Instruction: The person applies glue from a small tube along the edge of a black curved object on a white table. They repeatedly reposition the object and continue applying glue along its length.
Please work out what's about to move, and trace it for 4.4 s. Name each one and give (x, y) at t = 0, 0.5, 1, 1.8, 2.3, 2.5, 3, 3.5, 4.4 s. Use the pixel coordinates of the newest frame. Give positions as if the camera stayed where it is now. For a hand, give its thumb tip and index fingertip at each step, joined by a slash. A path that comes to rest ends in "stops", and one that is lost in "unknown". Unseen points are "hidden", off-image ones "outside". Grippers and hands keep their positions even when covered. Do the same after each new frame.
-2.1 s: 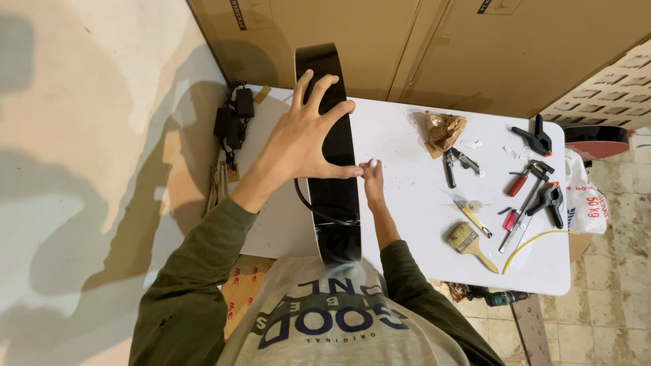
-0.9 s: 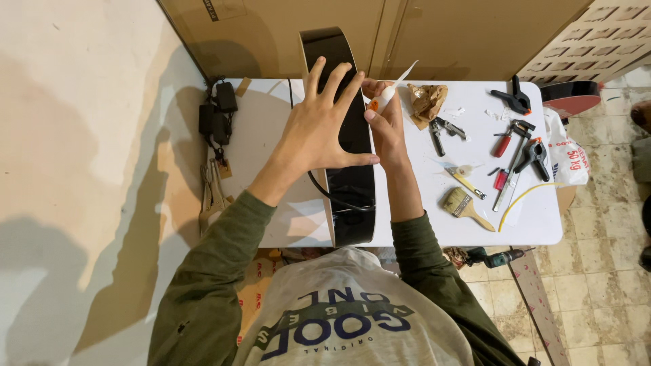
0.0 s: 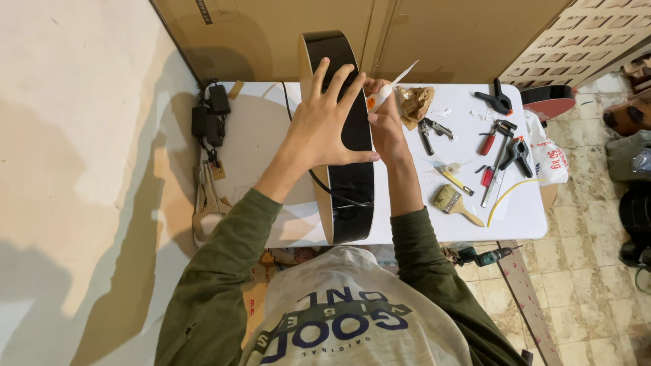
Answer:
black round casing with cable: (343, 139) (342, 141) (341, 141) (338, 134) (337, 127) (342, 126) (346, 126) (344, 128) (343, 133)
white glue tube with long nozzle: (382, 95) (379, 92) (381, 79) (384, 85) (367, 71) (370, 71) (373, 68) (373, 73) (374, 80)
left hand: (379, 157)/(362, 72) (377, 158)/(361, 75) (376, 158)/(360, 73) (366, 147)/(360, 81) (363, 130)/(353, 59) (367, 127)/(356, 53) (374, 129)/(354, 53) (372, 131)/(352, 57) (373, 139)/(345, 63)
right hand: (370, 117)/(373, 92) (371, 120)/(372, 90) (369, 109)/(373, 77) (368, 107)/(375, 84) (353, 93)/(356, 72) (359, 90)/(361, 71) (360, 89)/(361, 70) (357, 93)/(362, 77) (359, 101)/(363, 79)

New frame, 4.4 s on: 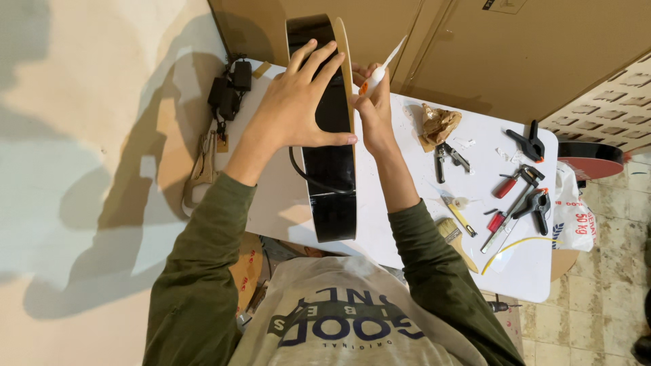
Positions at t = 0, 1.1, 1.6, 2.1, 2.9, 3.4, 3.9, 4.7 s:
black round casing with cable: (328, 128) (330, 137) (333, 132) (328, 134) (343, 140) (348, 135) (340, 131) (342, 133)
white glue tube with long nozzle: (374, 79) (375, 108) (395, 104) (371, 52) (381, 27) (385, 33) (393, 92) (392, 106)
left hand: (356, 141)/(344, 53) (361, 164)/(350, 69) (364, 160)/(350, 62) (365, 162)/(343, 66) (372, 165)/(364, 67) (372, 154)/(379, 68) (364, 150)/(370, 65) (373, 157)/(366, 55)
right hand: (353, 98)/(363, 76) (356, 117)/(366, 105) (367, 113)/(385, 102) (350, 69)/(359, 54) (363, 38)/(370, 39) (371, 33)/(374, 41) (371, 99)/(380, 90) (368, 115)/(379, 107)

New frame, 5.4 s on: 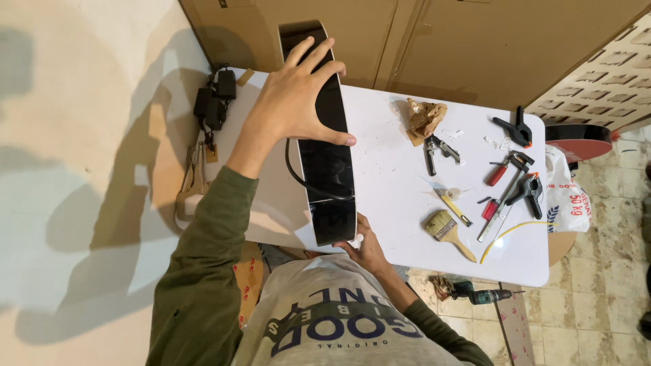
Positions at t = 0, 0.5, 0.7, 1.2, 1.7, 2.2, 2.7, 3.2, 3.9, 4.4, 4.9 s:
black round casing with cable: (323, 134) (317, 104) (329, 103) (335, 99) (326, 101) stops
white glue tube with long nozzle: (358, 239) (382, 178) (394, 148) (380, 55) (366, 56) (358, 56) (359, 57) (361, 58) (360, 46) (358, 46) (364, 46)
left hand: (351, 145)/(341, 75) (346, 111)/(334, 48) (358, 108)/(350, 41) (366, 110)/(363, 20) (356, 111)/(351, 23) (352, 112)/(343, 25) (354, 112)/(344, 27) (358, 103)/(345, 48) (353, 104)/(343, 52) (353, 104)/(343, 51) (359, 102)/(348, 49)
right hand: (335, 243)/(346, 229) (342, 207)/(352, 193) (372, 154)/(379, 134) (361, 62)/(366, 55) (347, 65)/(355, 59) (343, 66)/(347, 58) (344, 67)/(346, 56) (347, 68)/(350, 59) (340, 59)/(351, 53) (339, 59)/(349, 54) (346, 57)/(353, 52)

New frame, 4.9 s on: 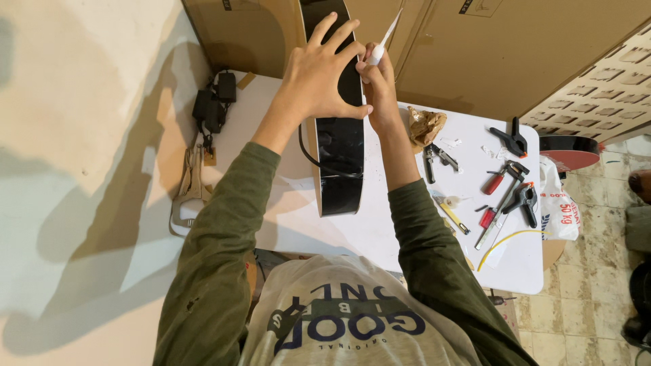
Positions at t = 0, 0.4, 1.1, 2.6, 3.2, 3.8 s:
right hand: (359, 65)/(366, 60) (359, 66)/(364, 57) (361, 67)/(367, 59) (352, 66)/(354, 52) (359, 75)/(368, 62) (356, 82)/(363, 64)

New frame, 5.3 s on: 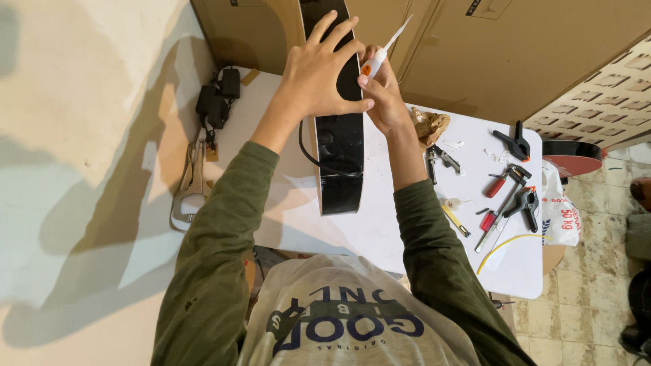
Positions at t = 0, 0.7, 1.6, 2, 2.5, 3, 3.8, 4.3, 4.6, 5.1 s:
white glue tube with long nozzle: (375, 62) (373, 54) (385, 54) (386, 53) (383, 54) (384, 55) (379, 56) stops
left hand: (372, 103)/(360, 55) (373, 107)/(359, 25) (383, 110)/(372, 23) (382, 112)/(372, 23) (380, 114)/(368, 24) (377, 114)/(369, 26) (374, 112)/(368, 49) (380, 112)/(370, 48) (382, 106)/(370, 49) (378, 104)/(366, 49)
right hand: (358, 80)/(366, 61) (356, 68)/(364, 53) (370, 69)/(375, 53) (372, 68)/(376, 54) (369, 68)/(373, 53) (368, 70)/(373, 55) stops

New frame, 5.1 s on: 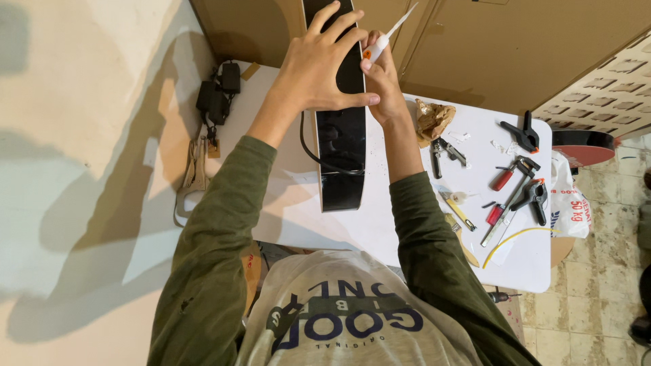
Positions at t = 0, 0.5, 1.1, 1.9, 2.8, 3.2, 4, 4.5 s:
white glue tube with long nozzle: (377, 47) (372, 48) (377, 49) (384, 48) (376, 48) (376, 50) (404, 59) (428, 60)
right hand: (362, 64)/(367, 45) (357, 62)/(363, 44) (361, 65)/(368, 47) (366, 62)/(374, 49) (359, 68)/(367, 49) (358, 67)/(367, 50) (409, 58)/(404, 48) (437, 59)/(434, 57)

